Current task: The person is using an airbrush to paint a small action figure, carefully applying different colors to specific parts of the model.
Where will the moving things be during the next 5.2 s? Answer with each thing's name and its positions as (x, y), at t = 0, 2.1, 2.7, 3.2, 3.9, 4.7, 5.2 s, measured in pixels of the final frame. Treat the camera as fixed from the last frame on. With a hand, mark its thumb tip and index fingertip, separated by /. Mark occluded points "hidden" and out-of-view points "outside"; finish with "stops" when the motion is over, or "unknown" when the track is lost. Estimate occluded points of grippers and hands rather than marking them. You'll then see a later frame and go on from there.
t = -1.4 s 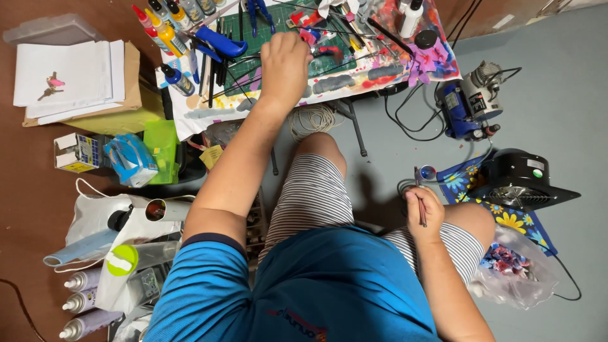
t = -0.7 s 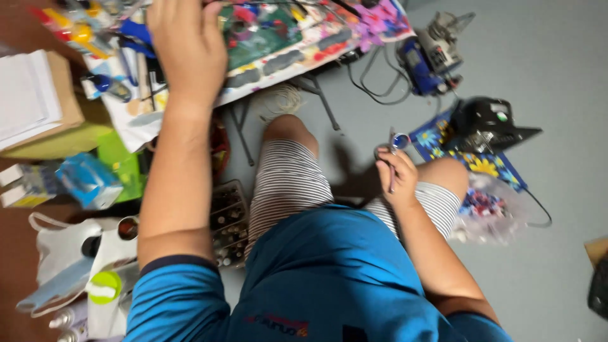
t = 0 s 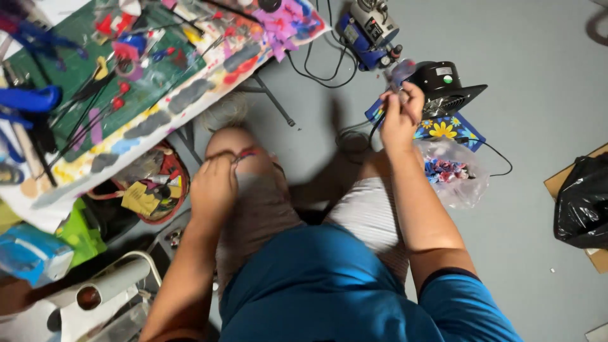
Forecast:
silver airbrush: (399, 87) outside (391, 18) stops
red and blue figure part on a clip stick: (246, 154) hidden hidden (237, 143) (134, 168) (129, 67) (102, 69)
purple masking tape roll: (126, 59) (126, 59) (126, 59) (126, 59) (126, 59) (144, 73) (176, 84)
left hand: (237, 162)/(231, 163) (226, 179)/(208, 159) (229, 184)/(216, 167) (225, 159)/(222, 150) (128, 191)/(128, 182) (122, 103)/(124, 102) (118, 101)/(111, 100)
right hand: (396, 93)/(403, 84) (384, 24)/(386, 27) (388, 32)/(391, 32) (384, 26)/(387, 23) (149, 88)/(146, 85) (156, 74)/(149, 70) (195, 96)/(195, 89)

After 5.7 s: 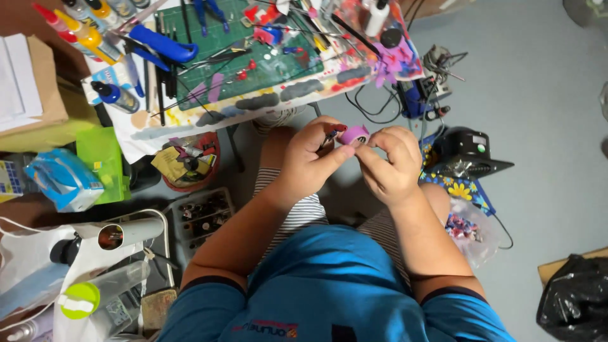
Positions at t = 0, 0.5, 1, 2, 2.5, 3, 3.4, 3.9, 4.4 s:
red and blue figure part on a clip stick: (337, 129) (370, 156) (381, 164) (379, 181) (377, 211) (363, 210) (314, 149) (246, 64) (352, 158)
purple masking tape roll: (354, 137) (382, 179) (390, 186) (369, 177) (374, 205) hidden hidden hidden (205, 71)
strip of purple masking tape: hidden hidden hidden (401, 190) (384, 198) (367, 206) (394, 190) (381, 201) (412, 208)
left hand: (354, 147)/(349, 131) (372, 174)/(363, 190) (384, 188)/(388, 195) (372, 179)/(367, 182) (359, 194)/(357, 197) (348, 203)/(348, 205) (239, 95)/(233, 95) (240, 87)/(236, 75) (339, 171)/(357, 163)
right hand: (357, 150)/(355, 147) (391, 188)/(394, 164) (409, 177)/(410, 183) (418, 192)/(420, 196) (385, 204)/(397, 177) (363, 213)/(365, 207) (395, 190)/(394, 186) (384, 199)/(384, 198) (407, 207)/(419, 192)

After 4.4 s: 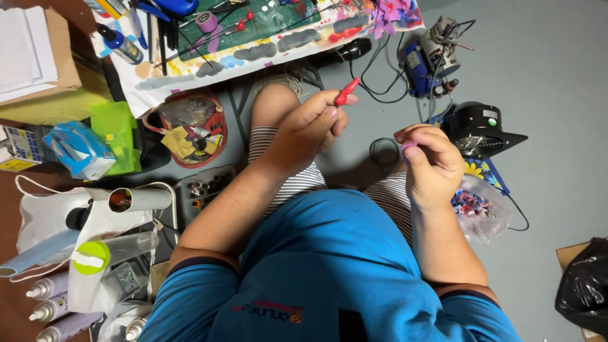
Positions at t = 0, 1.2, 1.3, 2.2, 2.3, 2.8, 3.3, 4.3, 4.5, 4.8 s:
red and blue figure part on a clip stick: (346, 92) (340, 89) (327, 90) (237, 110) (240, 107) (328, 131) (358, 141) (340, 125) stops
strip of purple masking tape: (409, 147) (356, 158) (351, 155) (353, 130) (353, 127) (355, 109) (381, 123) (368, 146) (367, 147) (362, 140)
left hand: (333, 106)/(351, 98) (336, 99)/(346, 105) (322, 98)/(333, 104) (235, 120)/(241, 130) (237, 117)/(245, 128) (319, 137)/(323, 152) (350, 144)/(354, 157) (338, 129)/(346, 135) stops
right hand: (404, 147)/(416, 130) (338, 158)/(345, 160) (334, 154)/(341, 158) unknown

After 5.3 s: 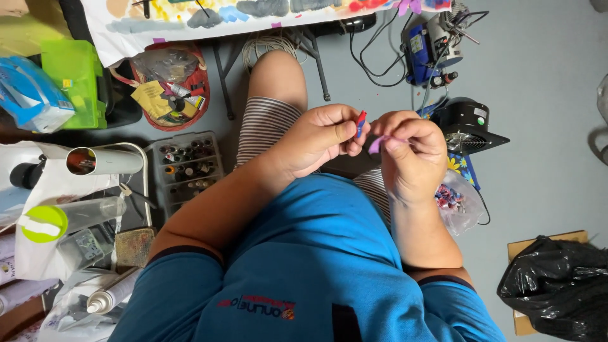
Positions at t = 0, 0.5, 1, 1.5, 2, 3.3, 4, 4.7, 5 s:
strip of purple masking tape: (378, 143) (392, 134) (386, 134) (384, 132) (387, 135) (374, 127) (377, 130) (388, 130) (390, 130)
right hand: (386, 138)/(401, 134) (382, 135)/(405, 120) (385, 132)/(401, 128) (379, 131)/(393, 129) (379, 131)/(390, 130) (375, 125)/(385, 122) (372, 128)/(385, 126) stops

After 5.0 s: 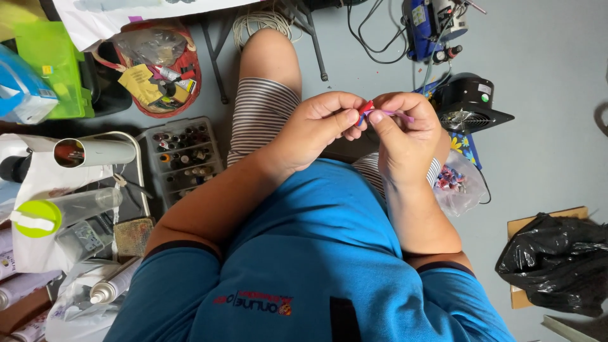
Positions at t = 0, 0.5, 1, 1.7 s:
strip of purple masking tape: (391, 114) (394, 114) (395, 113) (388, 100)
right hand: (370, 109)/(386, 106) (371, 108)/(386, 105) (373, 109)/(387, 106) (371, 109)/(400, 99)

